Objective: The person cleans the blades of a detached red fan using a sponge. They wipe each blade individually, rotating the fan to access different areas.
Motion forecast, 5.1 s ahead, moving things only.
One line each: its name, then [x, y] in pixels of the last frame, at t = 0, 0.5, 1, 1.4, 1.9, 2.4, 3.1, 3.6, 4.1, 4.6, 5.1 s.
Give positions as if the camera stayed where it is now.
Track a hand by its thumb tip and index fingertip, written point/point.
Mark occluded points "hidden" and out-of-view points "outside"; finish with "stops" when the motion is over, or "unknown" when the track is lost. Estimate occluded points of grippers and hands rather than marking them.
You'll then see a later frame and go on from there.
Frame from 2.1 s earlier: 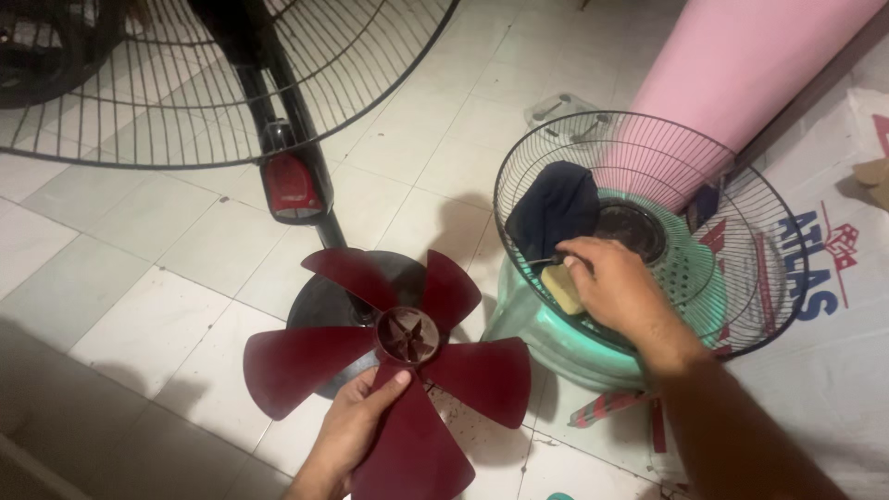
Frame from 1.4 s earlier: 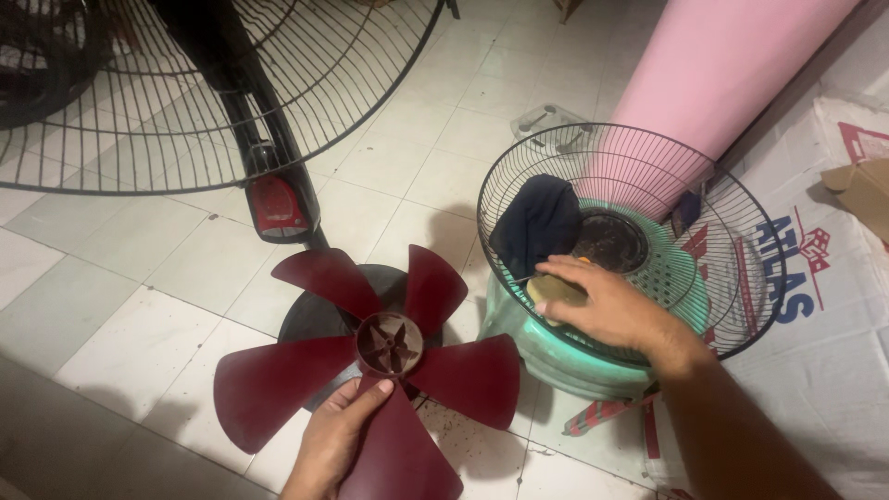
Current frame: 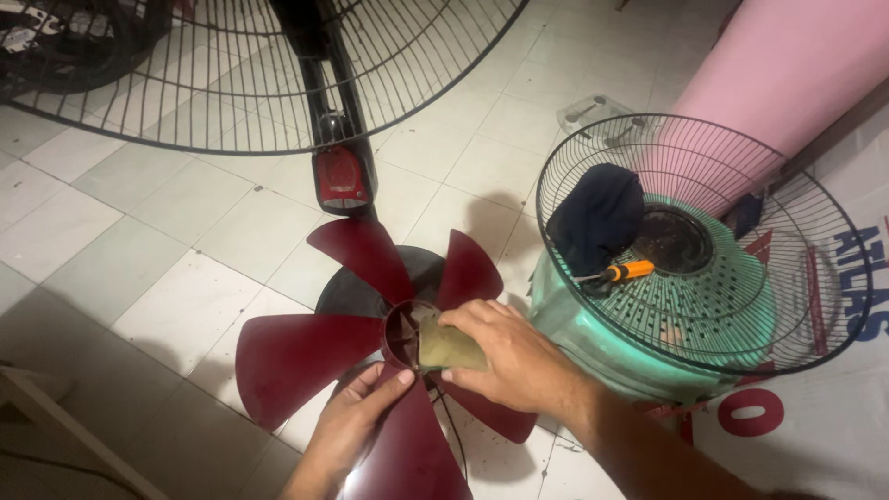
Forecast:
red five-blade fan propeller: [413, 335] [411, 346] [411, 353] [410, 350] [416, 352] [415, 352] [411, 353] [414, 353] [414, 350] [419, 354] [412, 351]
yellow and green sponge: [450, 346] [444, 354] [443, 360] [446, 351] [442, 349] [444, 359] [442, 359] [444, 361] [446, 358] [442, 371] [440, 342]
left hand: [404, 374]/[415, 363] [402, 372]/[401, 395] [407, 371]/[421, 385] [407, 372]/[414, 377] [420, 378]/[422, 380] [415, 376]/[412, 367] [418, 378]/[405, 355] [420, 382]/[409, 366] [420, 377]/[414, 363] [424, 388]/[409, 373] [419, 382]/[400, 360]
right hand: [449, 380]/[444, 320] [446, 386]/[443, 332] [445, 388]/[437, 340] [443, 364]/[441, 327] [448, 365]/[442, 345] [459, 385]/[424, 351] [455, 380]/[429, 368] [464, 373]/[439, 358] [448, 366]/[435, 343] [462, 374]/[442, 366] [449, 347]/[441, 329]

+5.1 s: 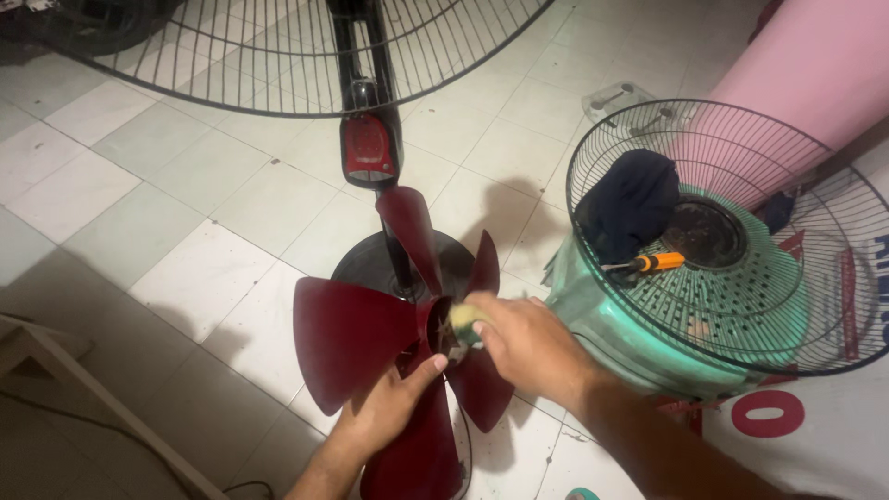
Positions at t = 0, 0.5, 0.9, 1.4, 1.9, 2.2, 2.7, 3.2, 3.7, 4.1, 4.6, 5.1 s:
red five-blade fan propeller: [436, 329] [438, 330] [439, 331] [439, 331] [436, 325] [438, 326] [430, 324] [436, 327] [446, 332] [438, 309] [432, 309] [442, 327]
yellow and green sponge: [467, 321] [476, 329] [476, 339] [476, 329] [472, 329] [480, 323] [469, 336] [478, 331] [496, 328] [498, 312] [465, 340] [480, 319]
left hand: [443, 360]/[423, 338] [452, 356]/[437, 331] [451, 361]/[432, 349] [453, 363]/[436, 354] [447, 358]/[433, 350] [452, 358]/[432, 334] [442, 353]/[431, 336] [446, 359]/[433, 343] [439, 353]/[442, 352] [377, 332]/[414, 321] [427, 331]/[425, 359] [446, 346]/[439, 328]
right hand: [477, 327]/[468, 309] [464, 349]/[459, 302] [469, 360]/[472, 324] [472, 342]/[462, 294] [472, 351]/[462, 307] [474, 341]/[471, 309] [468, 359]/[467, 328] [481, 342]/[472, 319] [486, 334]/[492, 320] [485, 326]/[477, 297] [448, 356]/[452, 332] [472, 324]/[473, 299]

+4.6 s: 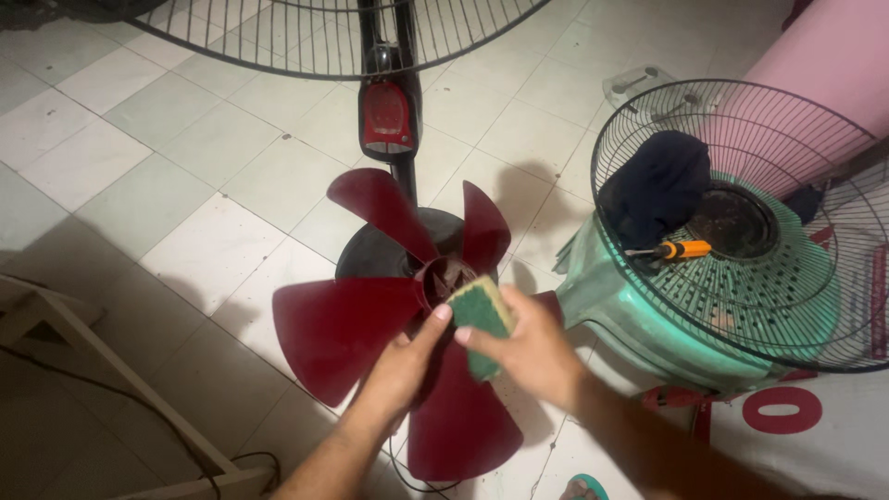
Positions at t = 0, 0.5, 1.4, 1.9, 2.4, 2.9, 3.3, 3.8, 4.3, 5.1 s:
red five-blade fan propeller: [446, 289] [457, 306] [463, 313] [463, 314] [467, 339] [480, 347] [462, 340] [465, 315] [478, 304] [468, 294]
yellow and green sponge: [481, 321] [498, 300] [508, 283] [498, 290] [466, 304] [455, 288] [448, 294] [468, 294] [457, 330] [447, 317]
left hand: [441, 311]/[436, 339] [462, 326]/[454, 308] [464, 327]/[452, 304] [462, 328]/[457, 309] [476, 358]/[458, 386] [476, 377]/[477, 362] [474, 362]/[470, 356] [461, 330]/[464, 330] [392, 297]/[460, 307] [415, 291]/[447, 307]
right hand: [463, 336]/[467, 312] [490, 305]/[491, 279] [501, 276]/[505, 249] [493, 285]/[495, 251] [456, 331]/[474, 268] [453, 312]/[459, 273] [452, 320]/[451, 280] [484, 310]/[487, 288] [452, 370]/[459, 321] [501, 349]/[481, 303]

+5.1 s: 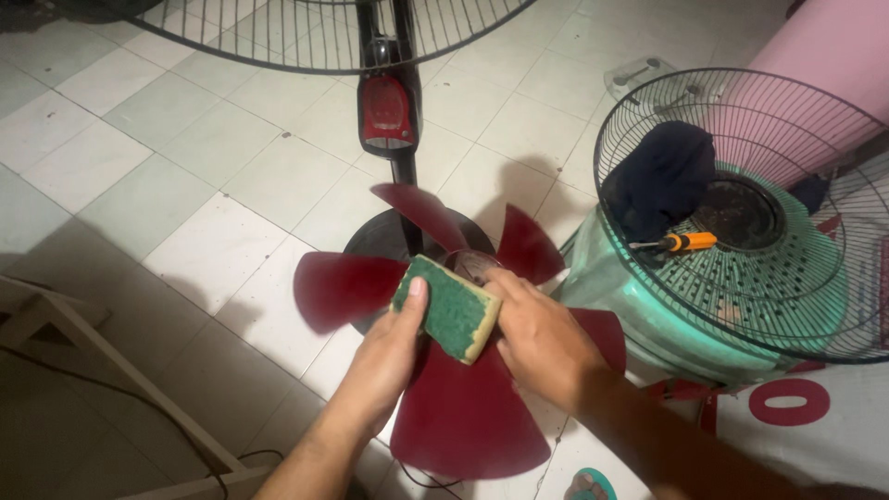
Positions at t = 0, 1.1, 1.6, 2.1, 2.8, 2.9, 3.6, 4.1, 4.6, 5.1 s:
red five-blade fan propeller: [469, 285] [475, 284] [473, 292] [467, 308] [454, 310] [463, 308] [473, 289] stops
yellow and green sponge: [449, 308] [429, 284] [391, 282] [404, 298] [407, 316] [416, 316] [386, 263] [396, 270] [403, 276] [404, 275]
left hand: [415, 282]/[448, 299] [418, 277]/[411, 246] [388, 277]/[349, 236] [426, 360]/[412, 299] [421, 350]/[415, 295] [431, 351]/[422, 292] [395, 292]/[380, 257] [403, 307]/[392, 264] [418, 314]/[409, 273] [404, 314]/[408, 275]
right hand: [503, 340]/[483, 294] [509, 294]/[485, 307] [515, 295]/[486, 305] [506, 308]/[485, 329] [469, 331]/[479, 304] [463, 313]/[491, 299] [463, 299]/[506, 303] [476, 290]/[518, 284] [473, 289]/[517, 283] [474, 290]/[514, 291]

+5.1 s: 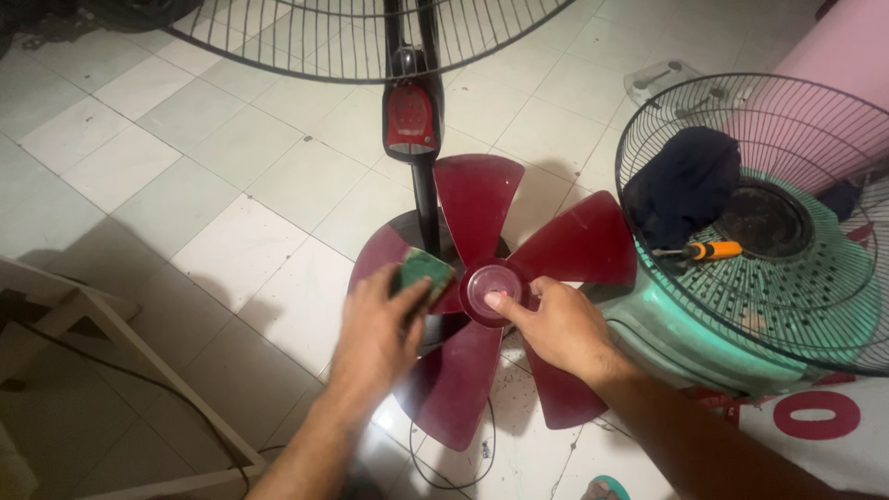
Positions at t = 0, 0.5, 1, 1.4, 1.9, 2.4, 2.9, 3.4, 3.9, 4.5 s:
red five-blade fan propeller: [493, 292] [494, 292] [498, 293] [494, 295] [493, 298] [489, 299] [492, 296] [497, 293] [495, 282] [486, 320]
yellow and green sponge: [422, 282] [395, 277] [391, 277] [427, 303] [436, 311] [401, 281] [418, 298] [326, 282] [443, 320] [425, 327]
left hand: [422, 321]/[426, 282] [403, 312]/[394, 274] [399, 310]/[390, 269] [431, 340]/[429, 298] [443, 352]/[443, 297] [413, 316]/[402, 268] [429, 332]/[416, 284] [346, 291]/[311, 281] [455, 345]/[433, 285] [418, 361]/[420, 299]
right hand: [491, 298]/[531, 299] [492, 298]/[536, 291] [495, 299]/[534, 299] [493, 300]/[536, 291] [492, 305]/[536, 297] [489, 303]/[532, 295] [494, 302]/[530, 302] [499, 296]/[531, 300] [502, 289]/[516, 306] [494, 324]/[508, 313]

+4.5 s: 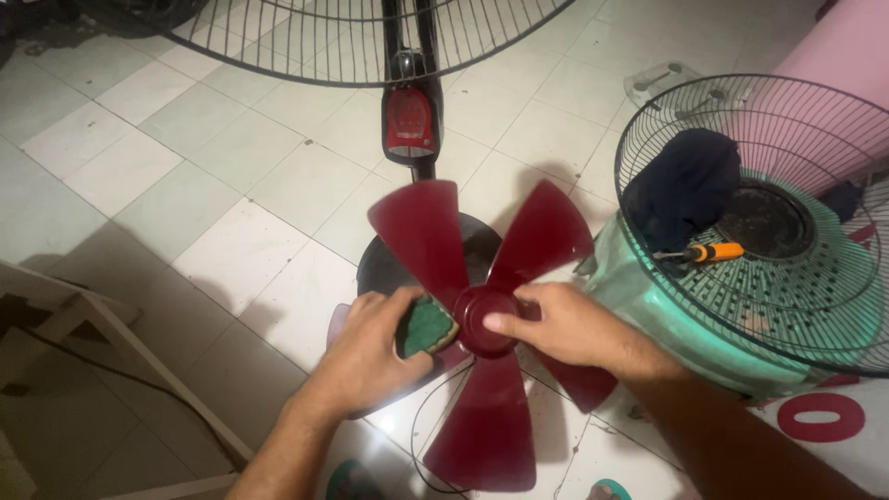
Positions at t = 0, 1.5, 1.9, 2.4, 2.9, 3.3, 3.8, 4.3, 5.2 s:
red five-blade fan propeller: [488, 321] [484, 300] [482, 303] [485, 304] [486, 297] [486, 284] [491, 273] [482, 279] [484, 297]
yellow and green sponge: [426, 328] [437, 315] [385, 277] [378, 286] [429, 308] [406, 329] [410, 326] [424, 314] [469, 300]
left hand: [420, 361]/[422, 299] [451, 346]/[436, 314] [404, 297]/[391, 266] [388, 308]/[373, 273] [440, 335]/[425, 297] [418, 354]/[400, 316] [426, 347]/[401, 317] [425, 326]/[405, 298] [487, 332]/[442, 270]
right hand: [496, 325]/[509, 313] [492, 301]/[520, 316] [490, 306]/[516, 310] [493, 305]/[517, 317] [497, 297]/[507, 317] [496, 289]/[503, 295] [503, 280]/[511, 282] [495, 285]/[495, 291] [507, 303]/[513, 303]

